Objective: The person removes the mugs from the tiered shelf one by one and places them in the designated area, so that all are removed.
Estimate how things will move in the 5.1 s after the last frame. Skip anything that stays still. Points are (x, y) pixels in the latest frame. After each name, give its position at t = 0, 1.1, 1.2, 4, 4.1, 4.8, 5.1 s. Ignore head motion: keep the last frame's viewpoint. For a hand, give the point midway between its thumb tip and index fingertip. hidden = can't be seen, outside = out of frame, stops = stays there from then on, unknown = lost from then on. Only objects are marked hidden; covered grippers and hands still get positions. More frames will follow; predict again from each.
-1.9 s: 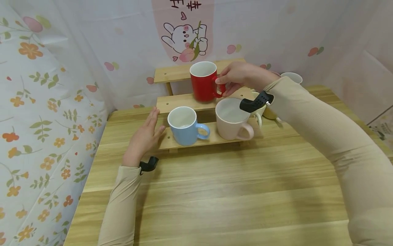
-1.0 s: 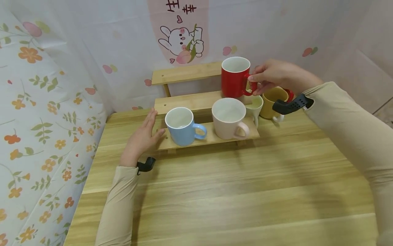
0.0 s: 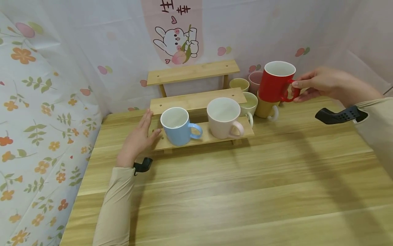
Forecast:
red mug with white interior: (276, 82) (297, 106) (297, 107) (289, 98) stops
right hand: (291, 88) (311, 111) (310, 113) (295, 107) (294, 108) (302, 104) (292, 108)

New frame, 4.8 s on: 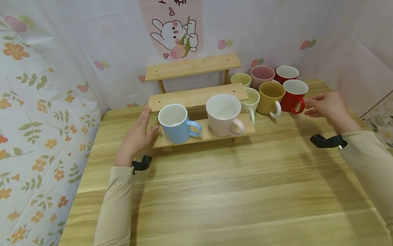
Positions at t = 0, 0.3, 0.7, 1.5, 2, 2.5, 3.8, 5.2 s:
large pale pink mug: (223, 115) (223, 115) (223, 115) (223, 115) (223, 115) (223, 115) (257, 115) (271, 123)
right hand: (306, 101) (295, 105) (291, 104) (268, 115) (250, 121) (239, 127) (276, 132) (281, 135)

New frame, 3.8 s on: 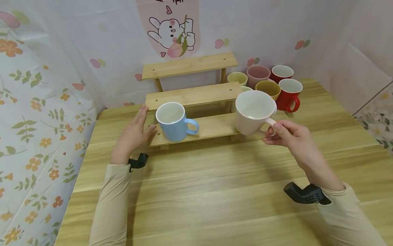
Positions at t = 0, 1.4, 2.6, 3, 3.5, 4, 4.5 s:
large pale pink mug: (254, 113) (267, 121) (264, 113) stops
right hand: (272, 129) (277, 132) (273, 125) (274, 124) (278, 124) (264, 124) (238, 122)

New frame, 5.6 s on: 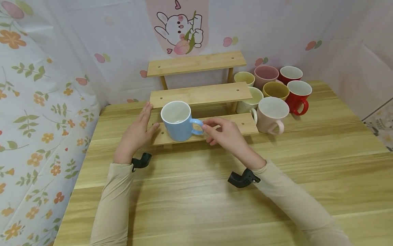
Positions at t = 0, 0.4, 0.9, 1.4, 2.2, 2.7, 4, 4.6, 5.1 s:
light blue mug: (177, 121) (177, 121) (178, 122) (183, 122) (209, 126) (236, 125) (321, 120) (309, 119) (300, 119)
right hand: (204, 125) (197, 124) (198, 127) (203, 129) (232, 133) (259, 133) (349, 136) (327, 130) (316, 128)

